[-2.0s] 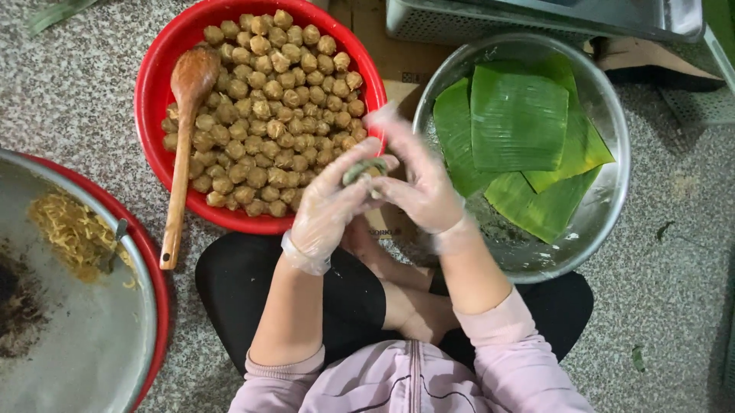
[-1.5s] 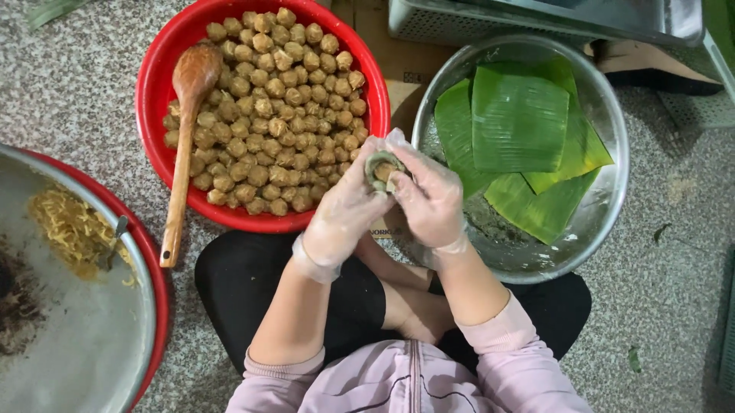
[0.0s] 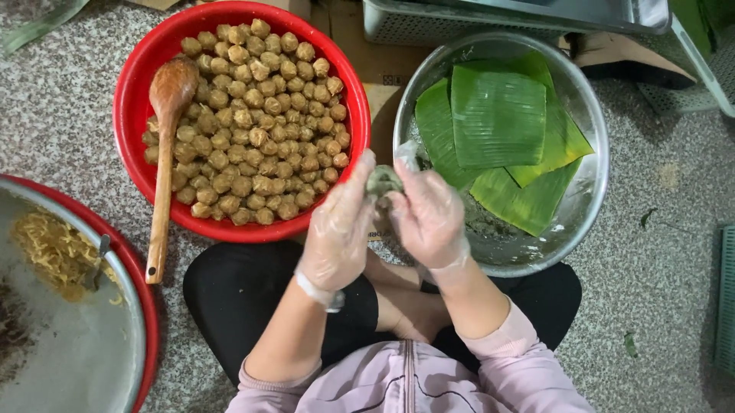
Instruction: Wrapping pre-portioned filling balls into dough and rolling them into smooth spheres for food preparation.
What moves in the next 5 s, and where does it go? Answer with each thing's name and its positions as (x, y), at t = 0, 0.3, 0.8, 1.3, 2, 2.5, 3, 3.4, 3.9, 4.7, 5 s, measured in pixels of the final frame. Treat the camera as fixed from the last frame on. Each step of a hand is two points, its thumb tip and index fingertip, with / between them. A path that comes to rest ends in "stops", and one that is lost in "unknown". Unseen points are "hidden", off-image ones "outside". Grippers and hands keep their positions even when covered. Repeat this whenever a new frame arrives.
green dough ball with filling: (384, 182) (383, 198) (393, 198) (398, 203) (388, 196) (395, 196) (408, 217) (396, 208) (380, 207) hidden hidden
left hand: (372, 201)/(368, 157) (386, 210)/(386, 182) (403, 212)/(394, 178) (398, 217)/(394, 182) (399, 211)/(391, 169) (378, 187)/(394, 172) (417, 237)/(416, 196) (409, 232)/(404, 185) (369, 184)/(392, 171) (383, 190)/(404, 174) (343, 187)/(386, 169)
right hand: (398, 192)/(398, 156) (392, 206)/(386, 181) (396, 210)/(398, 171) (393, 226)/(406, 180) (395, 209)/(397, 200) (416, 213)/(419, 185) (412, 230)/(413, 197) (400, 222)/(399, 197) (391, 208)/(382, 198) (313, 259)/(310, 192) (317, 262)/(316, 188)

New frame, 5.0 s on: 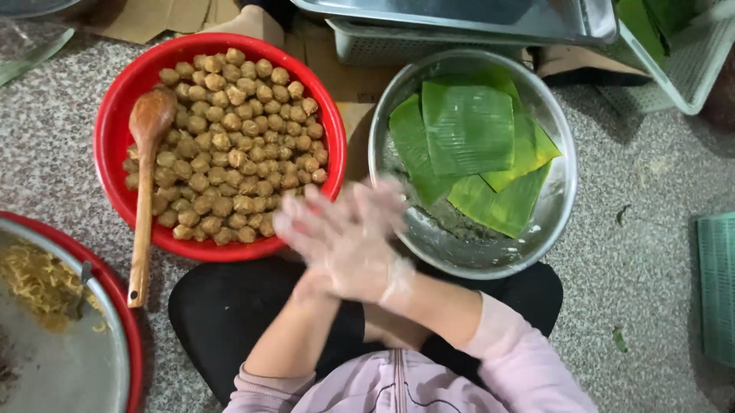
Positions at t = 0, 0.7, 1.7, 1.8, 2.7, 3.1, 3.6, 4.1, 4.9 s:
green dough ball with filling: hidden (369, 208) (449, 77) (463, 25) hidden hidden hidden hidden hidden
left hand: (322, 197)/(362, 179) (357, 177)/(379, 183) (339, 181)/(373, 183) (337, 180)/(369, 182) (332, 186)/(342, 177) (333, 187)/(342, 176) (376, 188)/(388, 198) (381, 180)/(401, 198) (373, 202)/(389, 192)
right hand: (303, 274)/(297, 201) (366, 244)/(371, 181) (459, 65)/(444, 69) (482, 5)/(468, 14) (414, 203)/(398, 178) (412, 192)/(414, 188) (387, 239)/(399, 210) (377, 201)/(392, 210) (353, 239)/(372, 163)

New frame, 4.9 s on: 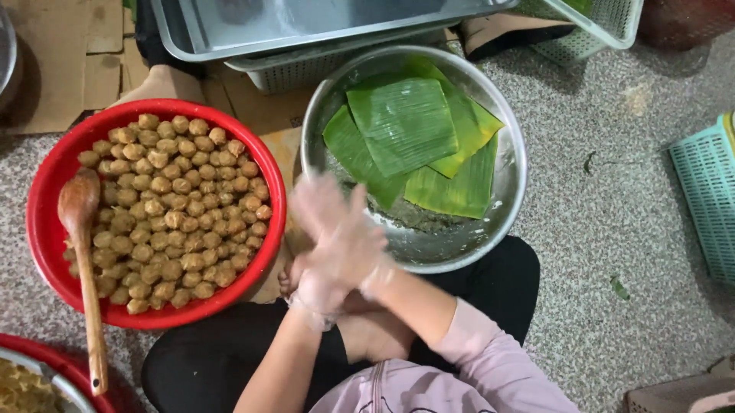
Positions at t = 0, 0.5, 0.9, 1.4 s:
left hand: (312, 233)/(329, 218) (337, 232)/(335, 213) (338, 227)/(339, 216) (299, 222)/(314, 213)
right hand: (286, 281)/(285, 202) (402, 165)/(427, 131) (366, 214)/(359, 191) (309, 233)/(306, 211)

